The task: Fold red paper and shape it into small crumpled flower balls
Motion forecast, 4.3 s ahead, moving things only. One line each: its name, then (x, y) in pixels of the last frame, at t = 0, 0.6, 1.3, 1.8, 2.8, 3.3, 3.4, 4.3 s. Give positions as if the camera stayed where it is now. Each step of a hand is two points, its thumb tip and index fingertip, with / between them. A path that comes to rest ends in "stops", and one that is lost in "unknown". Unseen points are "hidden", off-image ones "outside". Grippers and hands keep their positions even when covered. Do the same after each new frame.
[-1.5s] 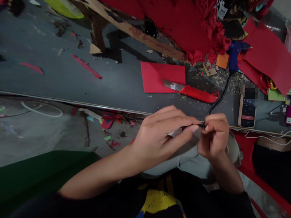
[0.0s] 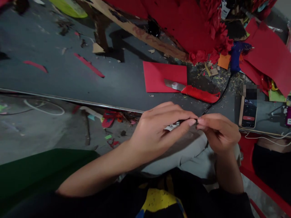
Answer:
black glue gun power cord: (196, 121) (199, 124) (199, 123) (197, 119) (187, 122) (190, 126) (190, 125) (190, 122)
left hand: (193, 120)/(196, 122) (195, 123)/(199, 126) (193, 119)/(199, 121) (187, 113)/(192, 115) (181, 122)/(180, 124) (189, 129)/(188, 129) (188, 126)/(188, 127) (188, 125)/(186, 126)
right hand: (198, 125)/(196, 125) (204, 124)/(199, 132) (205, 125)/(202, 135) (224, 124)/(216, 130) (194, 124)/(190, 122) (197, 126)/(190, 127) (196, 125)/(187, 125) (193, 126)/(188, 123)

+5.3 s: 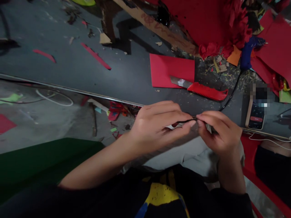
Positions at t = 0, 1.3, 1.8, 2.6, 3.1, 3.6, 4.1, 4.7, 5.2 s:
black glue gun power cord: (195, 118) (198, 118) (197, 115) (194, 112) (194, 112) (193, 111) (192, 111) (192, 111) (190, 113)
left hand: (193, 121)/(192, 123) (193, 120)/(194, 120) (190, 115)/(188, 113) (188, 112)/(190, 107) (191, 111)/(188, 112) (190, 109)/(188, 112) (188, 112)/(187, 114) (188, 110)/(187, 112) (183, 108)/(182, 114)
right hand: (199, 123)/(195, 120) (201, 120)/(200, 122) (212, 132)/(211, 139) (198, 117)/(194, 111) (196, 116)/(194, 110) (195, 114)/(192, 111) stops

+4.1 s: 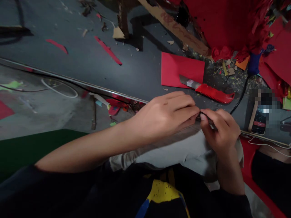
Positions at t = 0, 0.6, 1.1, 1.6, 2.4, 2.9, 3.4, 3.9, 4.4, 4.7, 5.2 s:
black glue gun power cord: (201, 113) (200, 112) (199, 114) (201, 116) (203, 122) (202, 122) (202, 122) (202, 128) (204, 130) (206, 127) (202, 121)
left hand: (198, 113)/(195, 116) (197, 111)/(196, 113) (193, 109)/(192, 115) (197, 117)/(191, 116) (198, 122)/(199, 127) (197, 124)/(202, 129) (194, 127)/(201, 133) (200, 131)/(195, 137) (205, 137)/(201, 141) (201, 132)/(202, 134) (197, 124)/(198, 126)
right hand: (202, 117)/(200, 113) (202, 116)/(199, 113) (203, 118)/(201, 114) (206, 120)/(205, 118) (204, 125)/(201, 123) (204, 125)/(203, 124) (204, 126)/(201, 126) (204, 132)/(201, 130) (209, 132)/(202, 130) (205, 128)/(203, 126) (207, 125)/(203, 124)

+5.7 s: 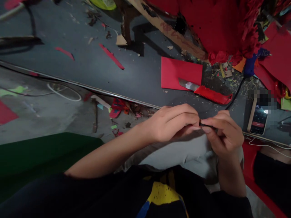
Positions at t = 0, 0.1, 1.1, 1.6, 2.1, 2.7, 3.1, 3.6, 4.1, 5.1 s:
black glue gun power cord: (201, 124) (200, 125) (200, 123) (204, 121) (207, 124) (202, 125) (201, 122) (198, 120) (203, 121) (203, 118)
left hand: (199, 127)/(197, 128) (200, 129)/(196, 129) (165, 106)/(167, 112) (162, 128)/(159, 132) (203, 125)/(204, 126) (199, 124)/(196, 130) (193, 115)/(191, 120) (181, 123)/(176, 126) (198, 125)/(200, 123) (198, 125)/(201, 127)
right hand: (202, 127)/(200, 124) (204, 128)/(200, 125) (221, 125)/(216, 122) (225, 126)/(219, 122) unknown

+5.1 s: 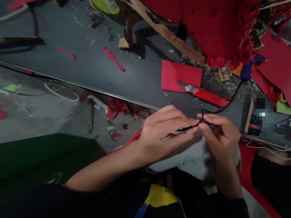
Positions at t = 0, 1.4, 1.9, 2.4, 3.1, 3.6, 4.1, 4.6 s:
right hand: (197, 127)/(202, 121) (203, 123)/(201, 123) (211, 121)/(209, 121) (208, 124)/(208, 124) (204, 121)/(202, 121) (202, 123)/(199, 122) (203, 121)/(200, 121) (205, 122)/(202, 121)

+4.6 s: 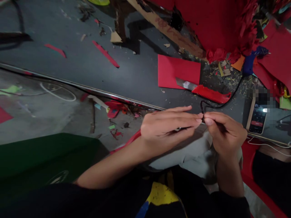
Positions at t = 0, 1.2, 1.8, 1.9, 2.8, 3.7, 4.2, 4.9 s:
left hand: (197, 127)/(201, 129) (197, 127)/(202, 129) (197, 127)/(202, 129) (197, 128)/(202, 129) (199, 127)/(198, 131) (199, 123)/(196, 126) (199, 122)/(195, 124) (200, 123)/(198, 126)
right hand: (205, 119)/(201, 119) (204, 119)/(201, 121) (205, 123)/(202, 120) (205, 123)/(203, 120) (200, 123)/(198, 125) (199, 121)/(197, 124) (206, 122)/(202, 121) (203, 122)/(199, 124)

